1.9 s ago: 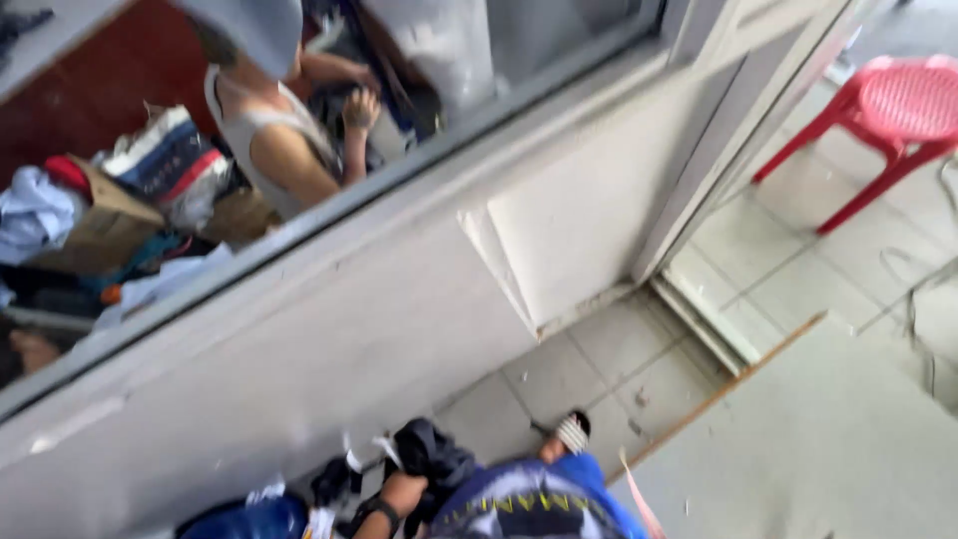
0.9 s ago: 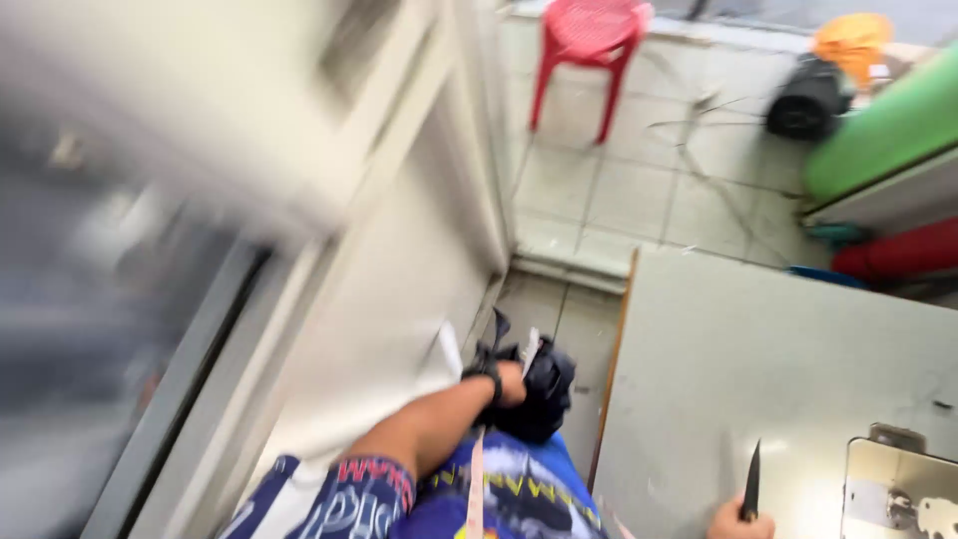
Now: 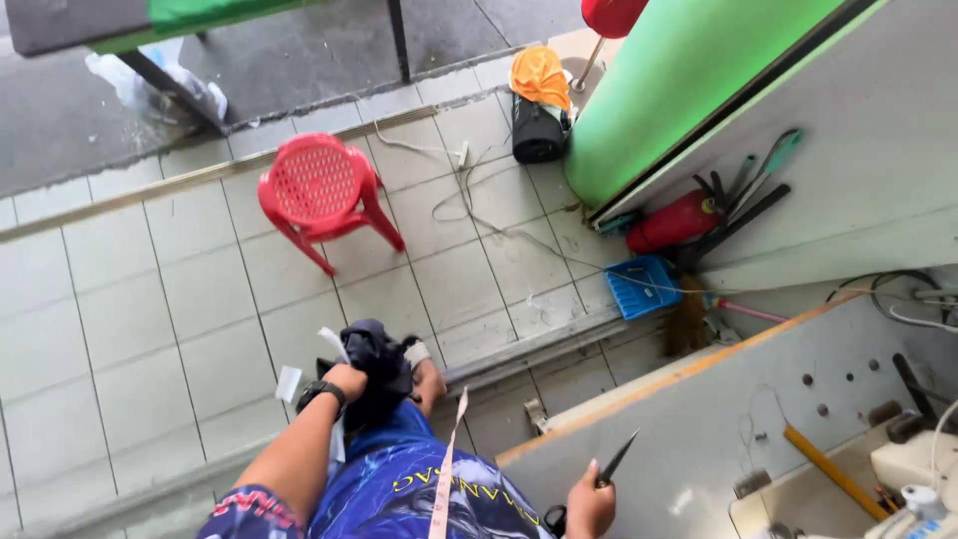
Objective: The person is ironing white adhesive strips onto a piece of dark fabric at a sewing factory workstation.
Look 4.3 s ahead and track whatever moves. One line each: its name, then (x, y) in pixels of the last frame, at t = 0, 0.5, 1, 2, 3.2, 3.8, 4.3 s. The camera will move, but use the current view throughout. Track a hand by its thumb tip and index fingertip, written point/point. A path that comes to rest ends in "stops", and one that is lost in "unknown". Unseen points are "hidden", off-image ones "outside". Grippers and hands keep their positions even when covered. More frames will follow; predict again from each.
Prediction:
dark navy fabric piece: (374, 367) (281, 339) (240, 277) outside outside outside outside
bunch of white adhesive strips: (329, 352) (220, 334) (183, 275) outside outside outside outside
black-handled scissors: (603, 476) hidden hidden (343, 35) (282, 113) (277, 87) (273, 75)
red plastic stool: (320, 187) (320, 187) (320, 187) (320, 187) (311, 188) (315, 154) (310, 142)
left hand: (364, 368)/(359, 371) (262, 347)/(266, 360) (233, 279)/(237, 297) outside outside outside outside

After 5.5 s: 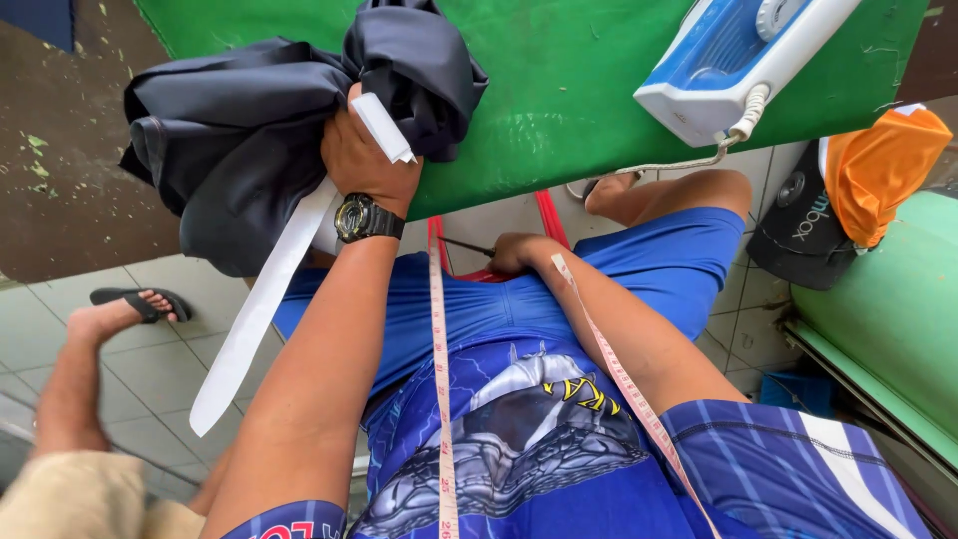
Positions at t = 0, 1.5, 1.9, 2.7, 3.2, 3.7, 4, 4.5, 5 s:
dark navy fabric piece: (292, 127) (280, 156) (283, 163) (281, 152) (281, 141) (287, 157) stops
bunch of white adhesive strips: (307, 225) (299, 223) (305, 218) (316, 205) (317, 204) (317, 217) stops
black-handled scissors: (482, 250) (716, 231) (742, 131) (866, 15) outside (893, 34) (933, 72) (884, 144) (597, 284)
blue and white iron: (741, 57) (741, 57) (746, 22) outside outside outside outside outside outside
right hand: (487, 269)/(504, 267) (692, 232)/(705, 205) (677, 130)/(795, 52) (831, 17)/outside outside (844, 48)/outside (854, 91)/(874, 8) (837, 144)/(880, 83) (593, 284)/(579, 241)

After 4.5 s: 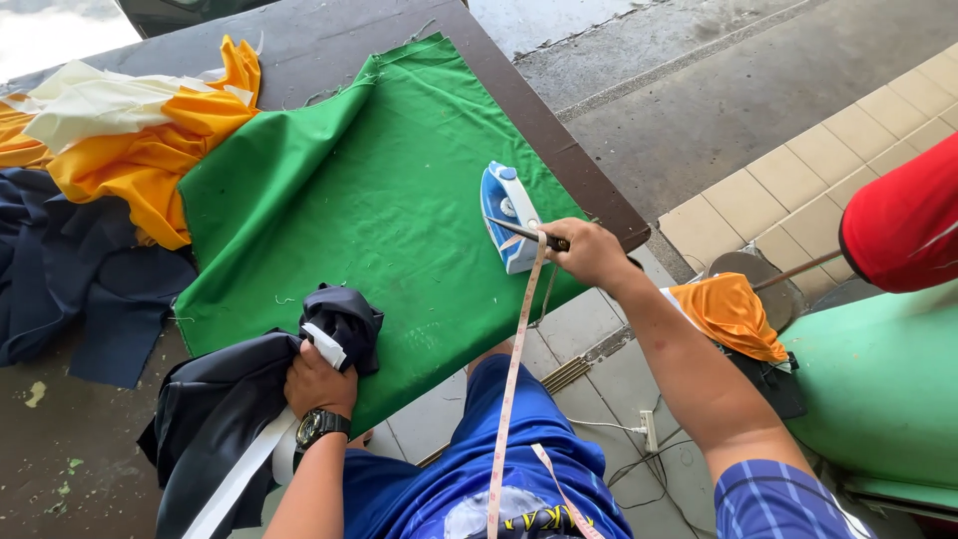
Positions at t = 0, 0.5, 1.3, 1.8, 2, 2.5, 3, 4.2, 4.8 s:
bunch of white adhesive strips: (274, 434) (274, 432) (278, 424) (278, 425) (276, 427) (258, 451) (257, 459) (258, 468) (262, 458)
black-handled scissors: (546, 240) (469, 379) (428, 437) (434, 400) (476, 360) (528, 380) (517, 336) (381, 156) (381, 156)
right hand: (546, 255)/(538, 228) (479, 395)/(455, 368) (445, 442)/(423, 430) (439, 413)/(432, 375) (458, 364)/(458, 356) (532, 397)/(527, 381) (524, 347)/(514, 331) (335, 191)/(353, 179) (409, 483)/(422, 482)

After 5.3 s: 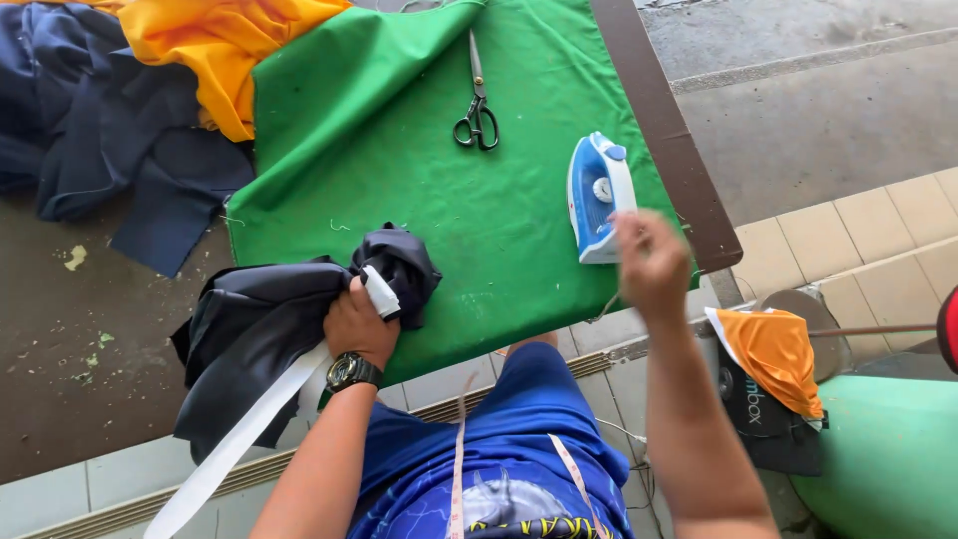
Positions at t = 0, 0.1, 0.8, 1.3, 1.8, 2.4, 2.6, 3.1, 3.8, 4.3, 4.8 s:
bunch of white adhesive strips: (292, 382) (293, 379) (296, 388) (293, 387) (291, 396) (292, 393) (289, 393) (293, 380) (273, 388) (265, 393) (256, 362)
blue and white iron: (600, 198) (600, 198) (600, 196) (598, 200) (596, 201) (596, 207) (595, 208) (584, 215) (676, 263) (657, 256) (631, 231)
right hand: (617, 219)/(614, 222) (641, 166)/(645, 166) (592, 168)/(624, 161) (586, 176)/(615, 164) (587, 182)/(616, 176) (584, 201)/(612, 188) (591, 209)/(612, 189) (585, 211)/(600, 185) (736, 290)/(705, 300) (672, 250)/(686, 266) (635, 195)/(673, 169)

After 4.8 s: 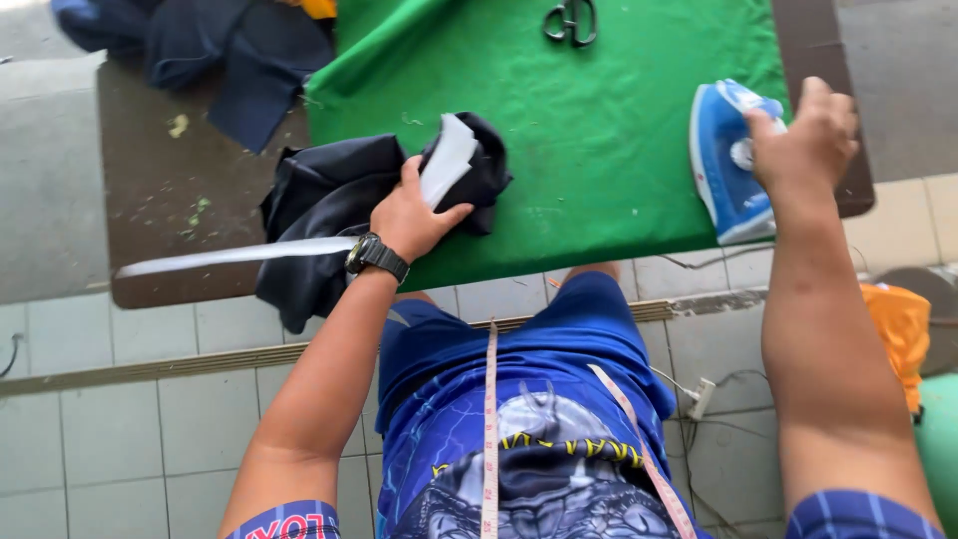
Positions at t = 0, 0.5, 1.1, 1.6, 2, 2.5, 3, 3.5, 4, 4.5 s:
dark navy fabric piece: (359, 202) (392, 193) (392, 193) (392, 193) (392, 193) (392, 193) (392, 193) (392, 193) (397, 167) (384, 184)
bunch of white adhesive strips: (329, 244) (439, 258) (355, 219) (298, 167) (253, 124) (195, 71) stops
black-handled scissors: (570, 15) (570, 15) (570, 15) (570, 15) (570, 15) (570, 15) (570, 15) (570, 15) outside (570, 13)
green table cloth: (554, 112) (554, 112) (554, 112) (554, 112) (554, 112) (554, 112) (548, 80) (551, 81) (558, 71) (558, 71)
left hand: (468, 206)/(420, 161) (438, 269)/(485, 237) (280, 124)/(325, 143) unknown
right hand: (753, 113)/(812, 84) (454, 390)/(444, 368) (421, 337)/(404, 318) (373, 282)/(356, 268) (477, 91)/(473, 100) (546, 21)/outside (548, 12)/outside (555, 6)/outside (547, 13)/outside (549, 57)/(568, 37)

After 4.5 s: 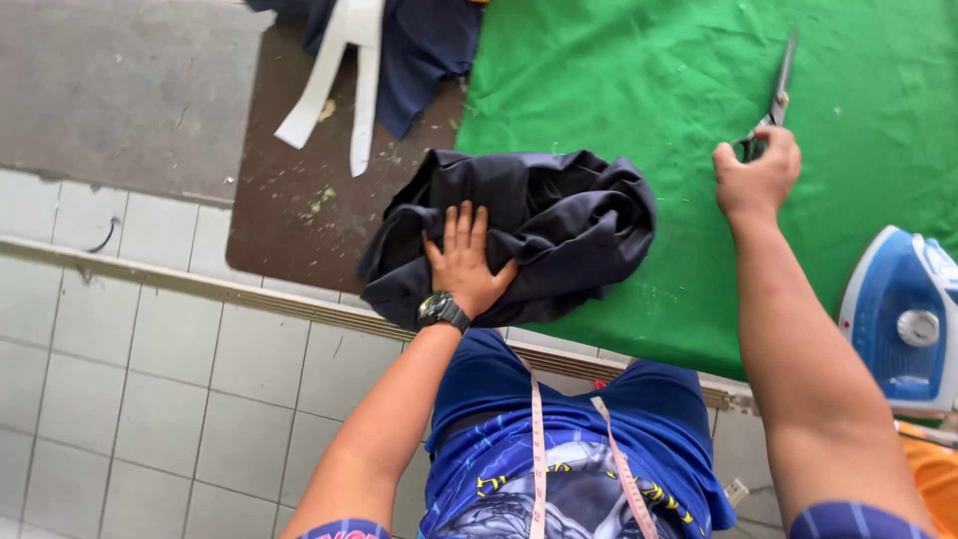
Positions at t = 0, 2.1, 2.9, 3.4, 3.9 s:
dark navy fabric piece: (509, 232) (515, 226) (409, 266) (511, 301) (938, 456)
black-handled scissors: (774, 117) (389, 424) stops
small white strip: hidden hidden (647, 278) outside hidden
left hand: (518, 262)/(483, 207) (417, 231)/(413, 240) (383, 151)/(380, 111) (411, 172)/(408, 134) (462, 293)/(459, 264)
right hand: (726, 147)/(757, 134) outside (700, 246)/(687, 238) unknown

